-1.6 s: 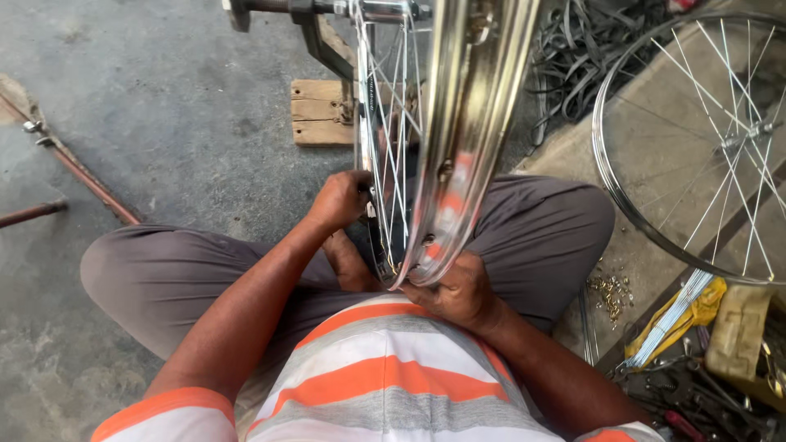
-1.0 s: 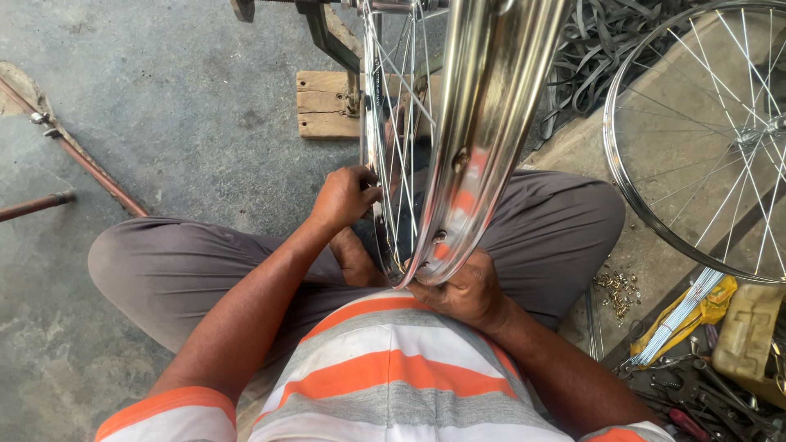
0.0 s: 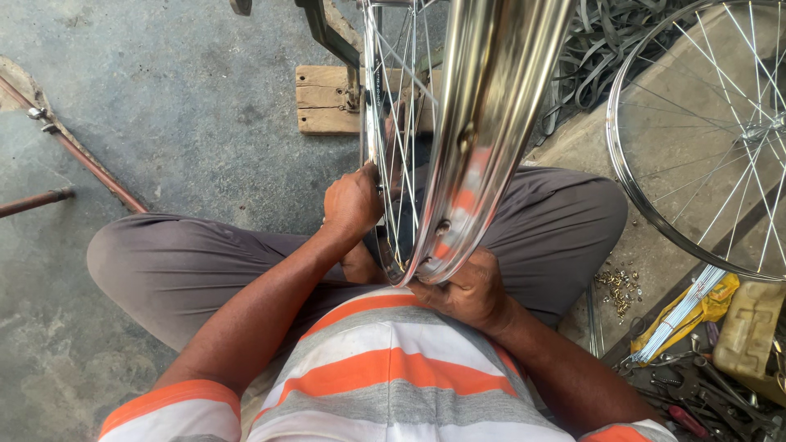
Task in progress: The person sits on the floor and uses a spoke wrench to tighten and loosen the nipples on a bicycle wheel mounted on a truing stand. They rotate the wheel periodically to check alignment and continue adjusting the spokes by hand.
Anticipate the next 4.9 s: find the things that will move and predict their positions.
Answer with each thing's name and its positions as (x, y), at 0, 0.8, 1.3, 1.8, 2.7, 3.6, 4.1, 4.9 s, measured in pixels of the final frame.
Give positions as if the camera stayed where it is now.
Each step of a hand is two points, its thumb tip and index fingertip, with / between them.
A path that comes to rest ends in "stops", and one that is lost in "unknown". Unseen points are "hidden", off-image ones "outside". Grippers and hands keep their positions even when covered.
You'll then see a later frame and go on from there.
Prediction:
small round metal spoke wrench: hidden hidden (377, 197) (349, 164) hidden (372, 168) (373, 193) (380, 213)
left hand: (394, 191)/(372, 184) (379, 192)/(373, 163) (377, 204)/(388, 195) (353, 166)/(354, 155) (381, 191)/(373, 185) (373, 170)/(375, 160) (373, 184)/(380, 182) (376, 184)/(379, 165)
right hand: (402, 287)/(409, 268) (405, 289)/(412, 271) (406, 284)/(410, 253) (405, 271)/(409, 248) (401, 282)/(412, 254) (400, 281)/(412, 269) (403, 290)/(409, 272) (402, 289)/(410, 272)

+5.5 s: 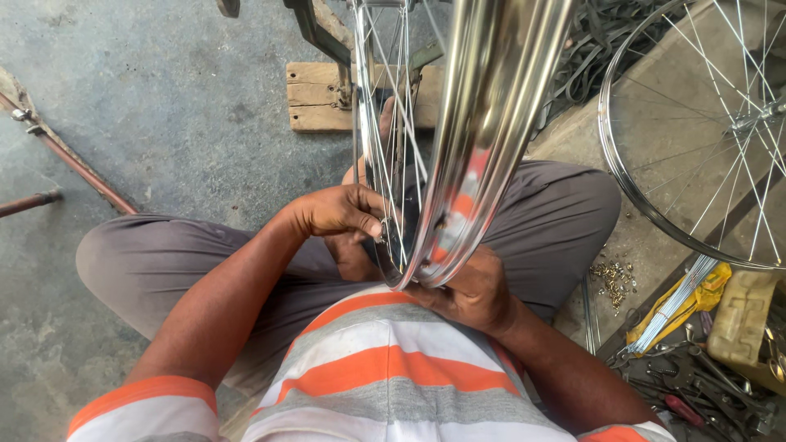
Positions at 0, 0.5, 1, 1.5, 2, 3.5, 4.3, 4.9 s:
small round metal spoke wrench: (382, 228) (369, 182) (372, 179) (371, 186) (367, 190) (339, 163) (366, 179) (369, 177)
left hand: (381, 230)/(397, 225) (385, 189)/(378, 174) (376, 185)/(371, 169) (377, 187)/(374, 169) (373, 185)/(384, 174) (336, 157)/(343, 148) (370, 183)/(369, 167) (381, 183)/(368, 175)
right hand: (404, 290)/(411, 270) (400, 255)/(403, 241) (402, 267)/(410, 253) (400, 267)/(410, 251) (400, 275)/(408, 257) (402, 265)/(405, 249) (402, 282)/(412, 264) (401, 282)/(411, 268)

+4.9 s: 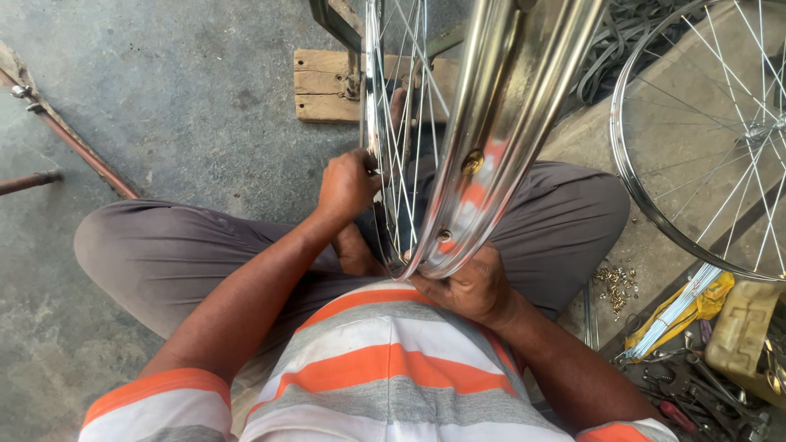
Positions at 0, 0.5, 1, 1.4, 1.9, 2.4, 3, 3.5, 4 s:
chrome spoked bicycle wheel: (458, 130) (456, 112) (472, 10) (470, 10) (447, 105) (455, 126) (454, 127) (459, 128) (448, 125)
small round metal spoke wrench: (373, 169) (376, 170) (378, 171) (380, 171) (376, 183) (370, 168) (376, 179) (380, 192) (375, 175)
left hand: (385, 176)/(372, 167) (384, 173)/(373, 169) (389, 184)/(385, 160) (384, 176)/(386, 162) (378, 183)/(385, 176) (374, 165)/(375, 154) (379, 178)/(388, 172) (381, 192)/(395, 184) (391, 192)/(389, 178)
right hand: (403, 277)/(414, 263) (408, 276)/(419, 264) (411, 260)/(417, 244) (408, 257)/(414, 242) (407, 265)/(418, 242) (407, 270)/(416, 249) (407, 274)/(416, 252) (407, 280)/(415, 258) (406, 274)/(416, 261)

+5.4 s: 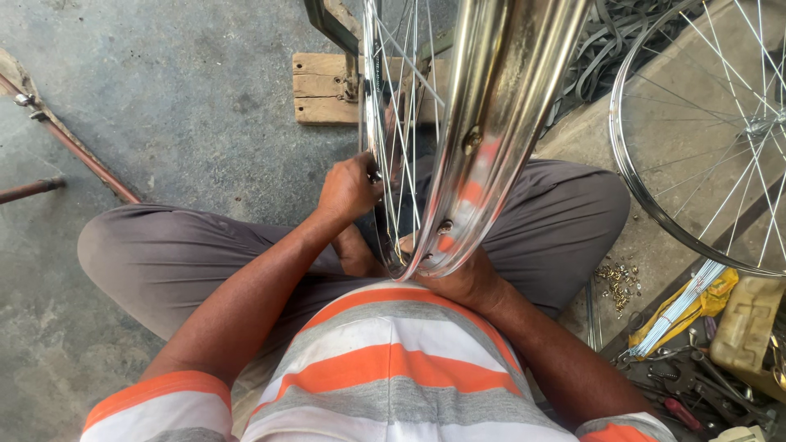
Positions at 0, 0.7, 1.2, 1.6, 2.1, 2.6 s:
small round metal spoke wrench: (375, 176) (375, 182) (376, 194) (350, 154) stops
left hand: (391, 184)/(374, 170) (376, 187)/(374, 172) (377, 189)/(385, 180) (350, 149)/(354, 143) stops
right hand: (401, 270)/(407, 249) (401, 272)/(411, 247) (401, 241)/(404, 224) (425, 292)/(432, 272) (406, 281)/(421, 267) (411, 280)/(420, 261)

